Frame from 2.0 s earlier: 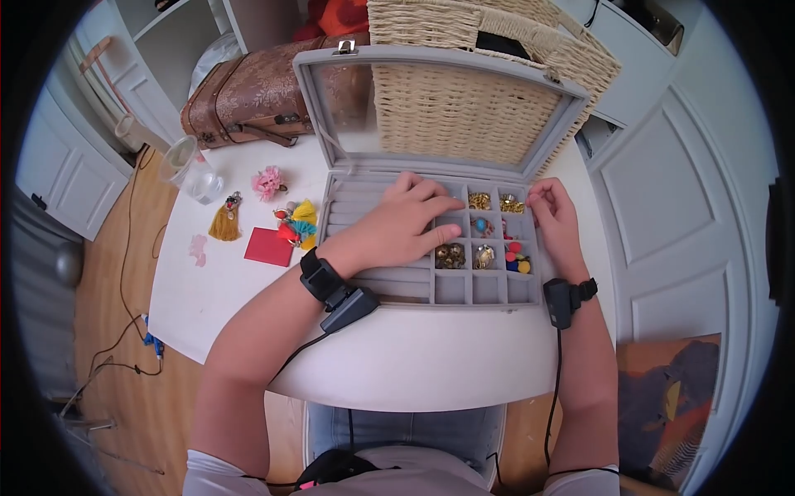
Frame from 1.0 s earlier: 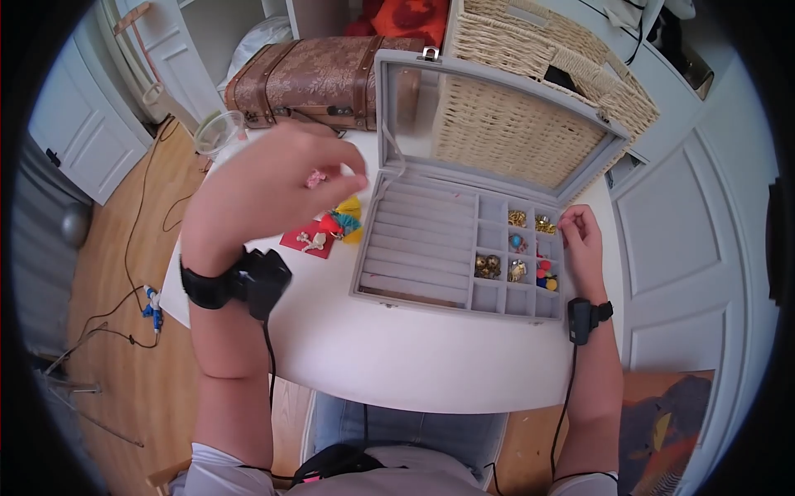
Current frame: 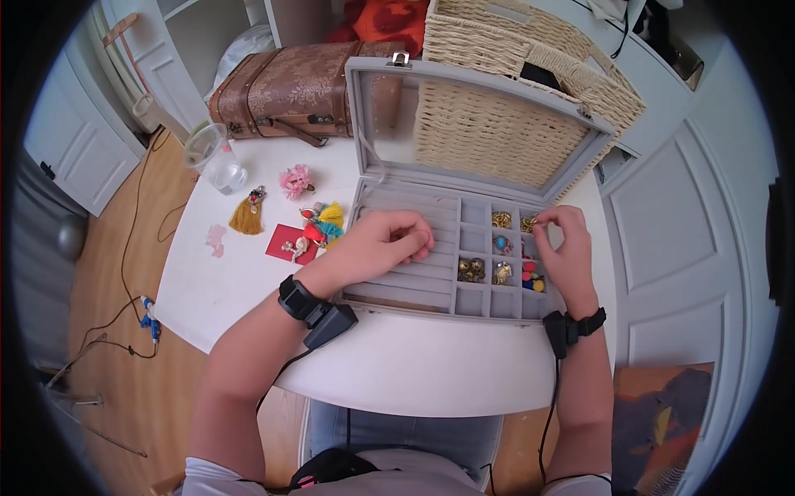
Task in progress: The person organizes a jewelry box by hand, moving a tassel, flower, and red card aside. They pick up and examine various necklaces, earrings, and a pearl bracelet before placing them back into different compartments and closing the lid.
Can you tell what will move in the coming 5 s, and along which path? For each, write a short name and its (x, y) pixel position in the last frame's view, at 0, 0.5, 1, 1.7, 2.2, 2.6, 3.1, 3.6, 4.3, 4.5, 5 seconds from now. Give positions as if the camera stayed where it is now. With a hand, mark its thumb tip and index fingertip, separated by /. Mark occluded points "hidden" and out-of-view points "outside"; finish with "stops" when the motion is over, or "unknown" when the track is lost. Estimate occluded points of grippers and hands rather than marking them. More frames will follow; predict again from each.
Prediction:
chunky gold link necklace: (528, 224) (457, 279) (433, 256) (443, 266) (444, 270) (429, 291) (432, 282) (449, 287) (447, 306) (478, 265) (447, 293)
left hand: (426, 239)/(428, 252) (442, 262)/(465, 277) (418, 243)/(415, 236) (429, 270)/(441, 257) (432, 272)/(446, 266) (435, 292)/(458, 273) (433, 293)/(453, 275) (444, 294)/(452, 284) (440, 296)/(471, 288) (440, 280)/(464, 243) (437, 247)/(467, 276)
right hand: (541, 228)/(543, 220) (512, 328)/(480, 276) (487, 279)/(477, 262) (475, 288)/(472, 266) (475, 283)/(475, 258) (461, 334)/(441, 293) (461, 322)/(433, 284) (452, 311)/(459, 247) (453, 307)/(432, 288) (480, 280)/(469, 261) (467, 299)/(449, 278)

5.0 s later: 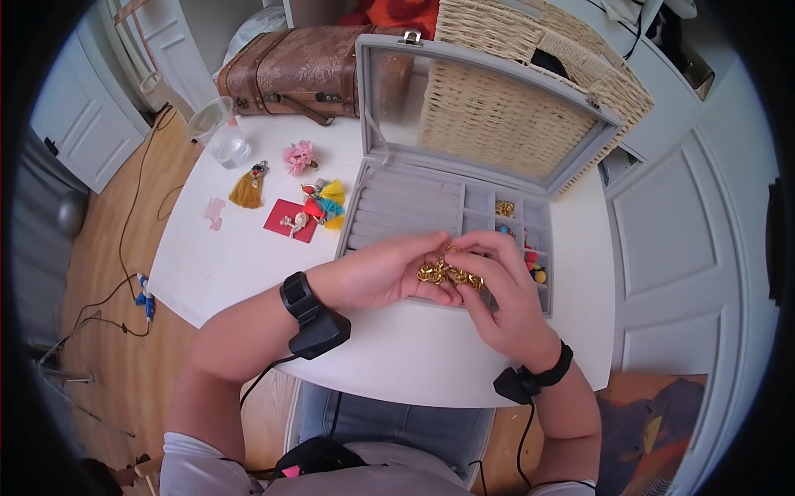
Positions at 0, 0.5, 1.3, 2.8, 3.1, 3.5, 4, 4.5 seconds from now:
chunky gold link necklace: (447, 273) (430, 275) (248, 164) (283, 187) (282, 189) (279, 197) stops
bronze ball earrings: (470, 254) (470, 254) (470, 254) (470, 262) (476, 265) (461, 282) (412, 260) (237, 154)
left hand: (439, 227)/(468, 260) (443, 234)/(462, 269) (261, 162)/(264, 153) (286, 189)/(284, 185) (291, 177)/(288, 173) (438, 225)/(463, 255) (415, 252)/(436, 259) (224, 134)/(226, 126)
right hand: (467, 282)/(450, 257) (457, 298)/(438, 288) (487, 263)/(470, 244) (489, 270)/(471, 254) (482, 276)/(473, 260) (467, 291)/(465, 274) (463, 299)/(450, 278) (527, 236)/(523, 218)

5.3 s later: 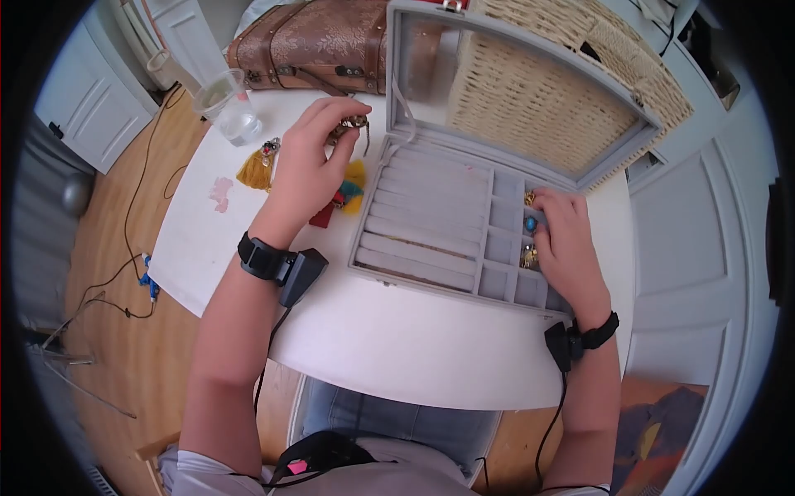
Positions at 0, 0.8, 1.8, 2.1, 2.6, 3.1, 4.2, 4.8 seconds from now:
bronze ball earrings: (349, 126) (375, 140) stops
gold curb chain with ring clasp: (529, 198) (529, 198) (543, 200) (482, 251) (460, 219) (407, 191) (420, 212) (448, 223)
left hand: (352, 133)/(367, 110) (396, 226)/(417, 201) (408, 230)/(430, 205) (448, 299)/(464, 284) (443, 270)/(435, 272) (323, 112)/(349, 141) (381, 146)/(404, 163) (403, 167)/(421, 185)
right hand: (545, 227)/(538, 205) (548, 234)/(540, 208) (569, 258)/(566, 201) (459, 367)/(418, 329) (489, 306)/(478, 241) (511, 254)/(511, 232) (509, 242)/(508, 228) (543, 225)/(548, 220)

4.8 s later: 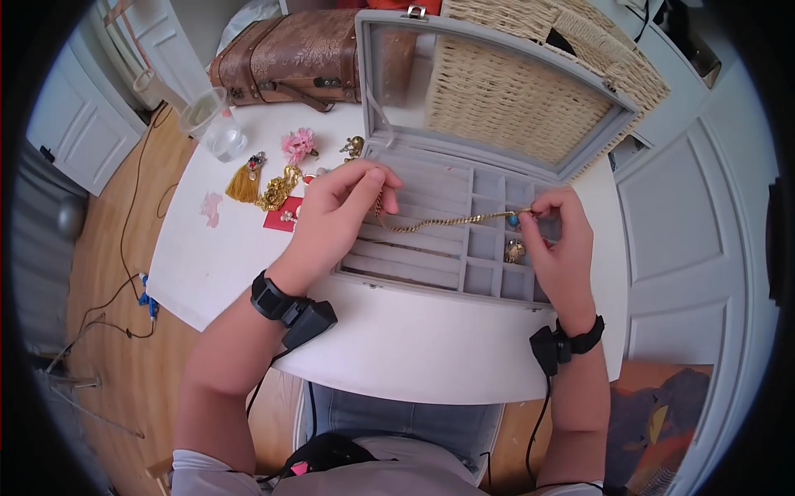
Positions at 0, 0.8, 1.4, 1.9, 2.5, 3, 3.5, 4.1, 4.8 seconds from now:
gold curb chain with ring clasp: (429, 223) (451, 213) (451, 236) (457, 245) (460, 248) (465, 200) (462, 193) (462, 289) (465, 158)
left hand: (380, 173)/(399, 188) (352, 159)/(361, 152) (356, 200)/(367, 173) (350, 175)/(350, 156) (352, 181)/(352, 171) (348, 175)/(349, 168) (341, 158)/(338, 147) (354, 174)/(353, 162) (351, 176)/(354, 170)
right hand: (524, 218)/(529, 213) (562, 220)/(558, 209) (578, 241)/(606, 229) (587, 231)/(613, 227) (568, 233)/(590, 226) (572, 224)/(593, 222) (569, 218)/(586, 214) (571, 253)/(602, 245) (564, 250)/(589, 246)

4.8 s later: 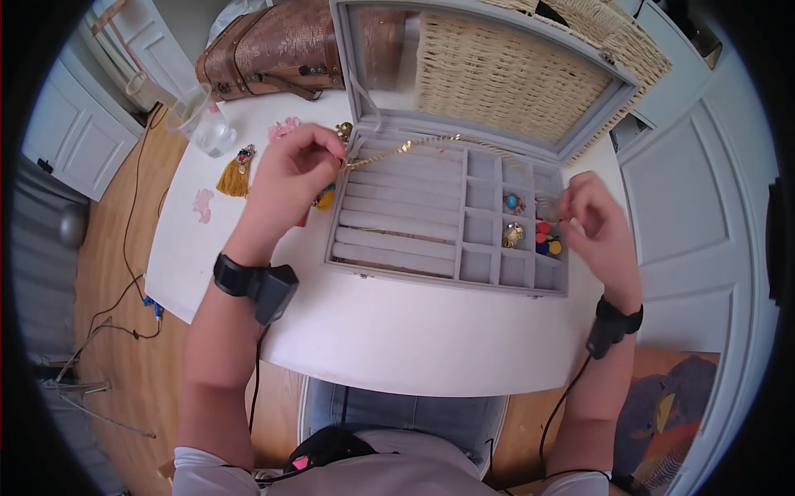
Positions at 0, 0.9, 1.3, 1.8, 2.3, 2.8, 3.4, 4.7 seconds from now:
gold curb chain with ring clasp: (455, 138) (444, 183) (446, 224) (444, 233) (449, 198) (457, 209) (467, 310) (454, 136)
left hand: (337, 163)/(339, 157) (324, 156)/(324, 150) (331, 192)/(329, 197) (336, 172)/(334, 172) (339, 170)/(338, 168) (344, 175)/(343, 172) (349, 175)/(347, 171) (345, 176)/(340, 178)
right hand: (565, 234)/(592, 229) (558, 222)/(558, 208) (576, 239)/(579, 231) (564, 223)/(568, 214) (577, 221)/(584, 216) (569, 227)/(578, 222) (572, 229)/(578, 223) (565, 219)/(570, 217)

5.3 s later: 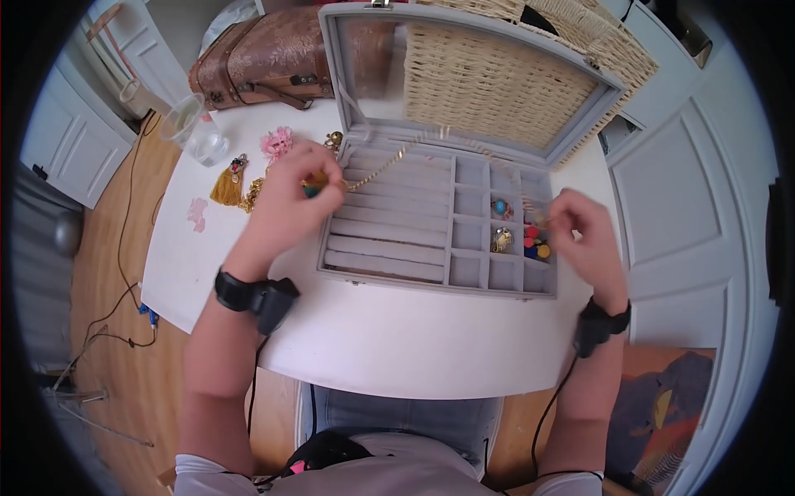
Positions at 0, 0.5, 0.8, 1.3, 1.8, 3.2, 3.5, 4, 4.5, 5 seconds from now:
gold curb chain with ring clasp: (445, 134) (424, 249) (392, 237) (442, 284) (442, 164) (458, 135) (456, 147) (447, 291) (449, 190) (426, 167)
right hand: (559, 226)/(565, 222) (573, 238)/(578, 233) (573, 232)/(578, 228) (559, 237)/(568, 236) (557, 226)/(563, 223) (563, 219)/(571, 217) (564, 214)/(572, 215) (577, 235)/(585, 234) (548, 230)/(554, 230) (562, 223)/(570, 226)

